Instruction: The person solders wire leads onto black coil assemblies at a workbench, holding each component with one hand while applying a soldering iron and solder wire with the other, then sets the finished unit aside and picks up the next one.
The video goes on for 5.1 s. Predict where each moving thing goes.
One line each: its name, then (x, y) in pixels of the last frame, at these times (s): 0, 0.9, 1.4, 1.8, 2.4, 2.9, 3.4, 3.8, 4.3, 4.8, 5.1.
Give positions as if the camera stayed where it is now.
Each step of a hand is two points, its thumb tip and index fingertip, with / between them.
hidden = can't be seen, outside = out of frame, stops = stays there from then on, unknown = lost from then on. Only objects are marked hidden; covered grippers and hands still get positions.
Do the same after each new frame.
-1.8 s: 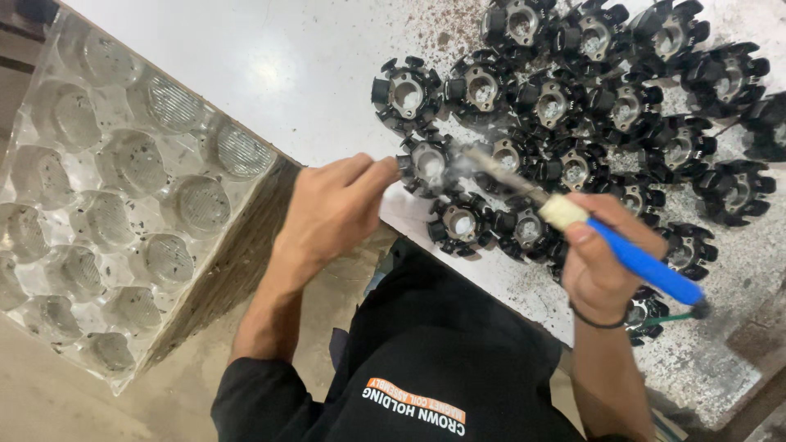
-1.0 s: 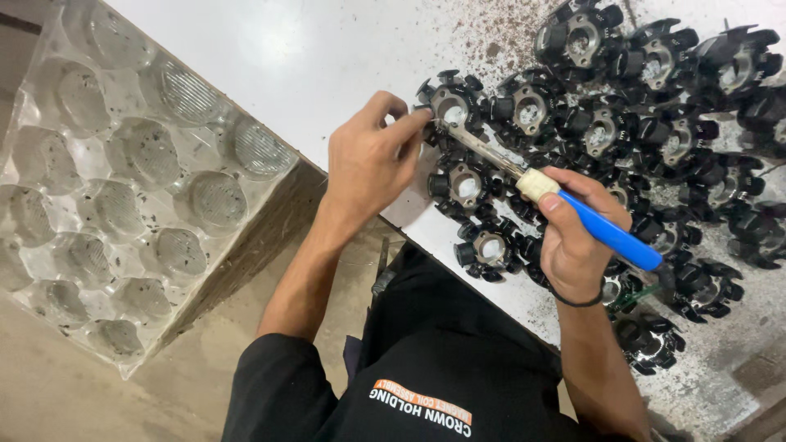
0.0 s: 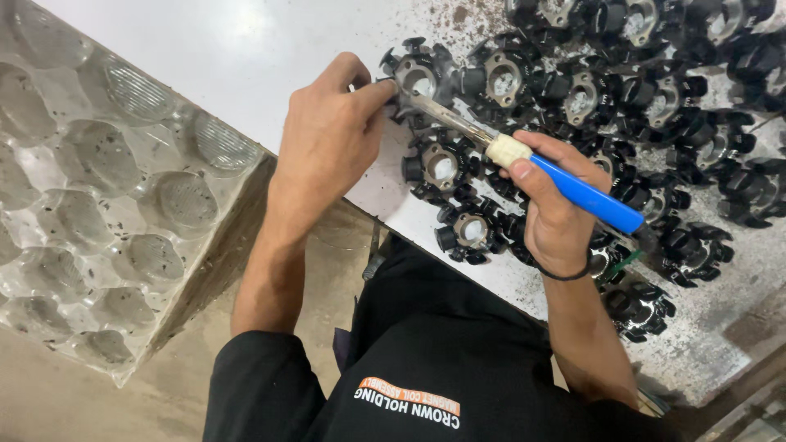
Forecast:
blue-handled soldering iron: (518, 158) (513, 157) (506, 163) (586, 211) (578, 313) (594, 309) (622, 283) (635, 310) (607, 313) (573, 323) (566, 323)
short piece of solder wire: hidden hidden hidden (347, 115) (360, 184) (370, 233) (416, 238) (450, 254) (448, 243) (455, 239) (434, 240)
left hand: (380, 105)/(393, 88) (380, 98)/(389, 84) (376, 95)/(383, 82) (338, 122)/(344, 115) (373, 233)/(386, 223) (358, 236)/(368, 228) (396, 243)/(408, 232) (440, 260)/(442, 244) (425, 256)/(440, 235) (434, 254)/(446, 238) (435, 259)/(448, 240)
right hand: (520, 164)/(521, 136) (512, 165)/(518, 136) (502, 171)/(505, 144) (582, 228)/(581, 190) (568, 320)/(570, 293) (583, 311)/(584, 283) (633, 283)/(618, 267) (653, 305)/(637, 291) (615, 319)/(626, 304) (576, 331)/(577, 307) (567, 330)/(567, 306)

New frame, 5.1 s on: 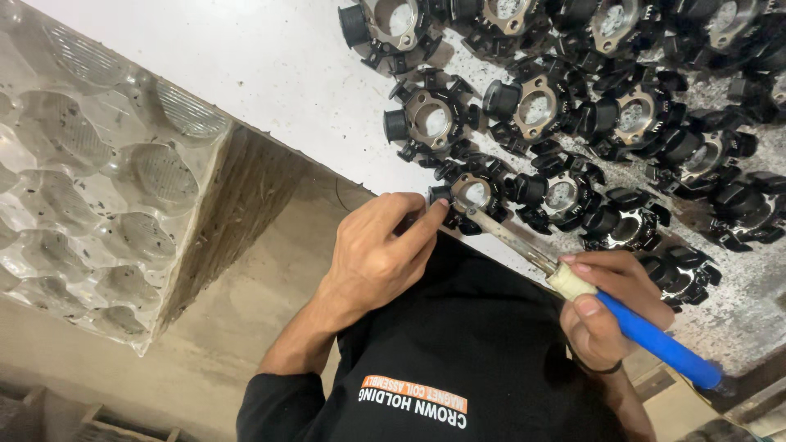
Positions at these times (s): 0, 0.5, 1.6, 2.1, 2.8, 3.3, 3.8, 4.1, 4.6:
blue-handled soldering iron: (585, 292) (675, 277) (762, 290) (773, 308) (743, 382) (702, 369) (682, 367) (682, 358) (683, 360)
short piece of solder wire: (425, 206) (370, 211) hidden hidden hidden hidden hidden hidden hidden
black coil assembly: hidden hidden outside (566, 77) (746, 279) (749, 291) (736, 292) (733, 286) (725, 281)
left hand: (431, 226)/(444, 204) (331, 205)/(345, 202) outside (519, 137)/(552, 75) (691, 278)/(732, 269) (705, 283)/(732, 277) (695, 269)/(717, 271) (697, 268)/(709, 267) (698, 258)/(705, 256)
right hand: (585, 301)/(586, 272) (682, 286)/(709, 271) (770, 305)/outside (764, 326)/(774, 310) (738, 384)/(757, 381) (700, 367)/(716, 357) (681, 361)/(693, 351) (680, 353)/(691, 341) (685, 354)/(691, 338)

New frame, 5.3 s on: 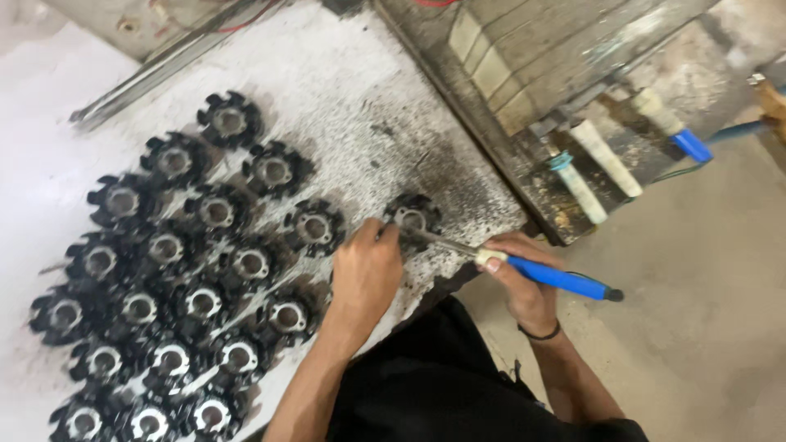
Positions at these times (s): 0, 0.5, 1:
blue-handled soldering iron: (501, 262) (506, 259) (526, 272)
right hand: (492, 260)/(489, 245) (497, 261)/(494, 244) (525, 264)/(525, 256)

